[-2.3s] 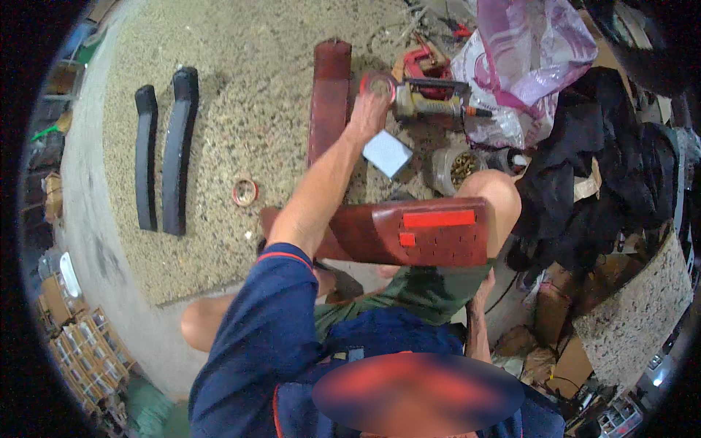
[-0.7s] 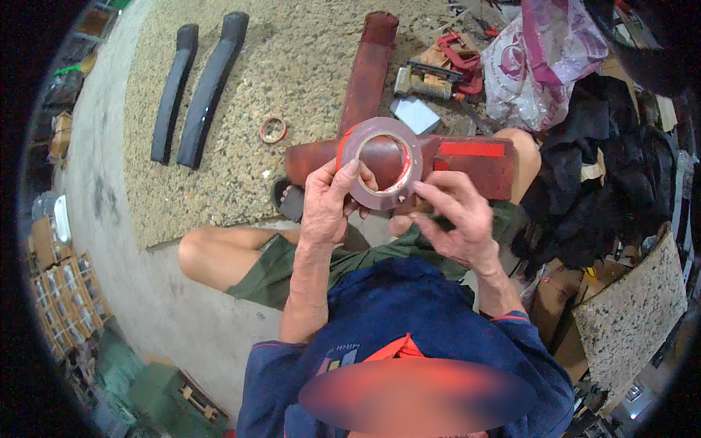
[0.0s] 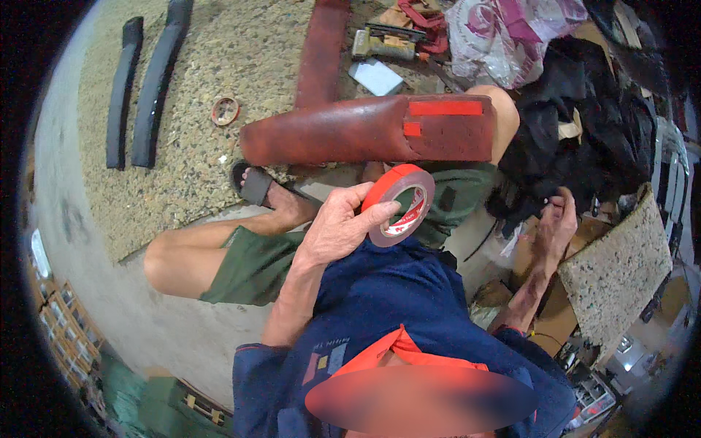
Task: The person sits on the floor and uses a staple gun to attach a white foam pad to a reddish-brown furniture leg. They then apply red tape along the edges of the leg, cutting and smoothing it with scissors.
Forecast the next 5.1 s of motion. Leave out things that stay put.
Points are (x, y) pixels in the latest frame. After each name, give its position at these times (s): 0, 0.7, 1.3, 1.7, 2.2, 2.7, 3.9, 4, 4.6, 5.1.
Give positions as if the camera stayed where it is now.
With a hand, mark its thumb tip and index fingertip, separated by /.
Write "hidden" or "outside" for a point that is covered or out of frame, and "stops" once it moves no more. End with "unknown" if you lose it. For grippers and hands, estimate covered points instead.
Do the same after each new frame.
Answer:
large red tape roll: (398, 205) (396, 220) (380, 218) (381, 225) (373, 215) (388, 210) (452, 217) (464, 219) (541, 195) (534, 159)
red tape backing strip: hidden hidden hidden hidden hidden hidden hidden hidden (461, 181) (456, 148)
left hand: (394, 208)/(397, 203) (414, 254)/(385, 236) (403, 252)/(367, 237) (401, 258)/(366, 241) (365, 241)/(366, 210) (355, 230)/(364, 197) (398, 207)/(395, 208) (407, 208)/(402, 209) (413, 174)/(408, 174) (409, 140)/(408, 138)
right hand: (554, 200)/(553, 191) (422, 207)/(427, 201) (410, 211)/(409, 201) (407, 211)/(410, 208) (416, 205)/(410, 204) (421, 232)/(409, 198) (468, 240)/(467, 214) (470, 243)/(473, 209) (527, 191)/(540, 182) (519, 161)/(532, 151)

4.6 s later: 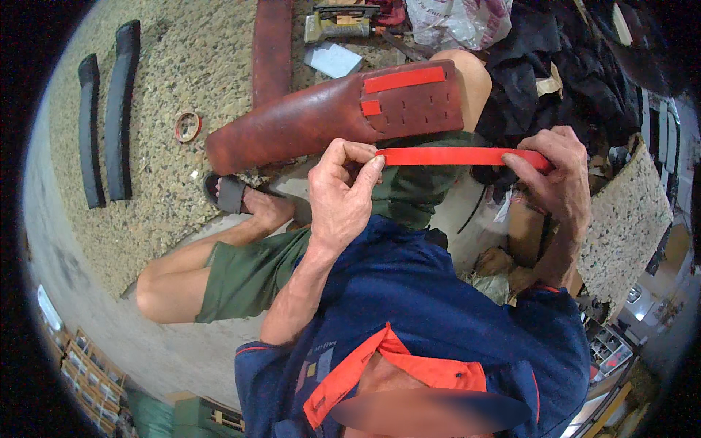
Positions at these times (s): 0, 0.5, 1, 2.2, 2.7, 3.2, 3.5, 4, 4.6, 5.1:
large red tape roll: (526, 160) (511, 121) (511, 118) (507, 115) (507, 116) stops
red tape backing strip: (433, 157) (422, 121) (424, 123) (424, 122) (423, 121) (422, 120) (423, 121) (423, 120) (408, 122) (427, 121)
left hand: (379, 158)/(373, 158) (369, 121)/(368, 119) (371, 127)/(366, 125) (371, 126)/(367, 124) (371, 125)/(367, 123) (372, 126)/(366, 122) (370, 126)/(366, 124) (372, 128)/(366, 126) (449, 188)/(440, 121) (437, 185)/(421, 123)
right hand: (509, 158)/(522, 146) (495, 126)/(509, 113) (494, 121)/(511, 112) (489, 116)/(507, 109) (494, 114)/(508, 108) (491, 117)/(505, 110) stops

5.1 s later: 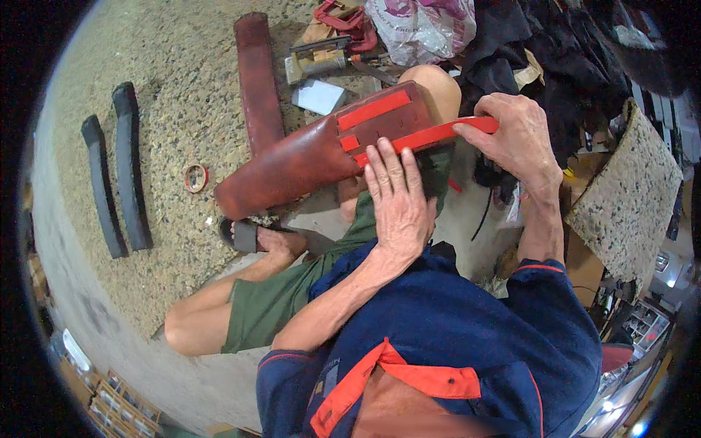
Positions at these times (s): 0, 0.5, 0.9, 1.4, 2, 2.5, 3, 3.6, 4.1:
large red tape roll: (478, 125) (448, 146) (434, 141) (393, 128) (378, 121) (375, 120) (372, 126) (378, 129) (335, 147)
large metal scissors: (376, 73) (376, 73) (376, 73) (376, 73) (491, 98) (470, 212) (460, 212) (457, 193) (446, 186)
red tape backing strip: (403, 145) (373, 155) hidden hidden hidden hidden hidden hidden hidden
left hand: (431, 201)/(400, 146) (445, 184)/(411, 131) (419, 145)/(406, 132) (404, 143)/(399, 131) (395, 143)/(391, 135) (398, 143)/(390, 132) (395, 146)/(382, 132) (394, 147)/(386, 135) (346, 162)/(342, 152)
right hand: (463, 126)/(482, 116) (437, 151)/(442, 137) (500, 88)/(490, 69) (411, 100)/(412, 86) (466, 112)/(472, 93) (441, 250)/(432, 233) (441, 229)/(423, 234) (432, 198)/(420, 213) (452, 222)/(402, 210)

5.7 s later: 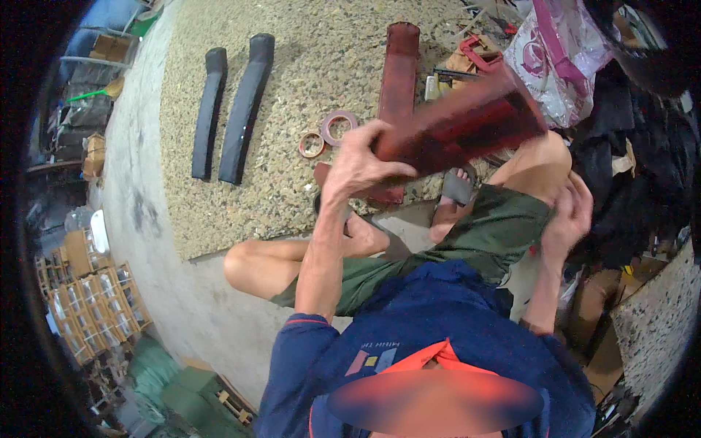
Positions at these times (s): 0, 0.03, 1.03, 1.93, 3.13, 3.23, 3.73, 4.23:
reddish-brown leather-covered furniture leg: (438, 131) (433, 116) (286, 264) (227, 294) (228, 265) (227, 267) (223, 274) (223, 278)
red tape backing strip: hidden hidden (250, 303) (205, 285) hidden hidden hidden (192, 262)
red tape backing strip: hidden hidden (281, 318) (251, 299) hidden hidden (247, 275) hidden
left hand: (410, 170)/(394, 134) (399, 164)/(378, 127) (240, 329)/(231, 318) (192, 280)/(190, 271) (186, 232)/(181, 223) (185, 234)/(181, 226) (185, 249)/(179, 235) (186, 248)/(177, 237)
right hand: (554, 192)/(562, 179) (541, 180)/(551, 162) (337, 227)/(282, 206) (214, 263)/(203, 264) (226, 226)/(213, 226) (225, 225)/(214, 227) (226, 237)/(226, 233) (230, 252)/(212, 253)

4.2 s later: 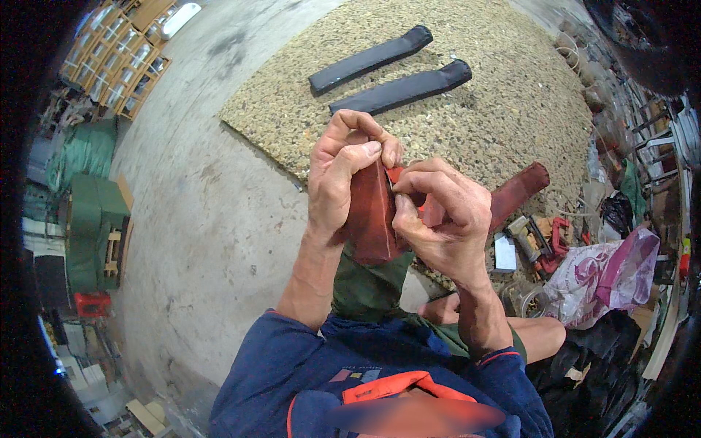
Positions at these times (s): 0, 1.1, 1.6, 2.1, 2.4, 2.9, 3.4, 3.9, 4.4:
reddish-brown leather-covered furniture leg: (379, 210) (401, 211) (416, 197) (396, 203) (390, 214) (382, 218) (391, 184) (391, 183) (382, 180)
red tape backing strip: (394, 173) (377, 185) (353, 179) (349, 185) (352, 189) (361, 182) (412, 265) (290, 262) (290, 262)
red tape backing strip: hidden (378, 236) (349, 245) (351, 255) (363, 252) (357, 249) (351, 196) (368, 200) (369, 199)
left hand: (371, 147)/(377, 131) (343, 188)/(357, 168) (339, 191)/(360, 169) (336, 203)/(365, 175) (337, 200)/(365, 174) (338, 195)/(358, 175) (324, 131)/(328, 115) (333, 140)/(352, 148) (331, 190)/(359, 187)
right hand: (402, 200)/(404, 186) (368, 264)/(358, 201) (365, 211)/(371, 194) (359, 219)/(371, 208) (368, 203)/(367, 199) (374, 185)/(381, 191) (424, 261)/(425, 254) (364, 247)/(370, 230) (367, 218)/(369, 206)

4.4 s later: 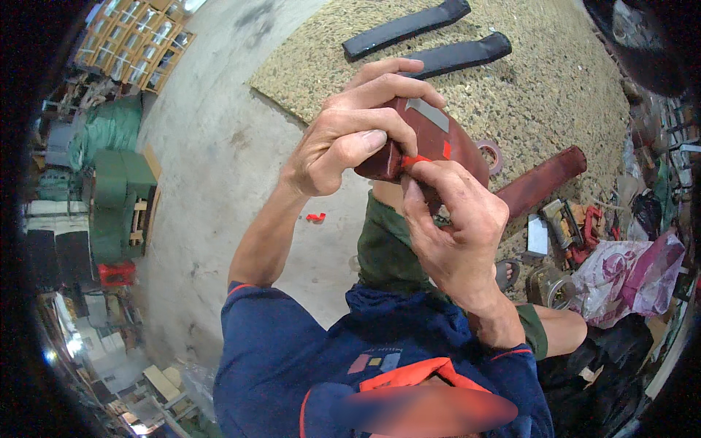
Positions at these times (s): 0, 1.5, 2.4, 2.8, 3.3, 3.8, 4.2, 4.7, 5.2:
reddish-brown leather-covered furniture leg: (429, 142) (426, 149) (442, 159) (446, 160) (444, 155) (439, 153) (437, 154) (437, 157) (416, 152)
red tape backing strip: (414, 162) (396, 173) (413, 180) (418, 178) (399, 170) (389, 170) (379, 167) (439, 230) hidden
left hand: (373, 149)/(402, 149) (391, 141)/(393, 154) (356, 180)/(389, 89) (372, 183)/(390, 79) (379, 185)/(393, 79) (376, 188)/(392, 77) (364, 175)/(391, 81) (360, 168)/(375, 82) (327, 32)/(406, 67)
right hand: (410, 183)/(413, 169) (399, 188)/(403, 190) (370, 243)/(369, 186) (398, 214)/(416, 191) (388, 196)/(399, 180) (391, 192)/(398, 185) (379, 189)/(389, 184) (458, 220)/(457, 218) (436, 190)/(436, 151)

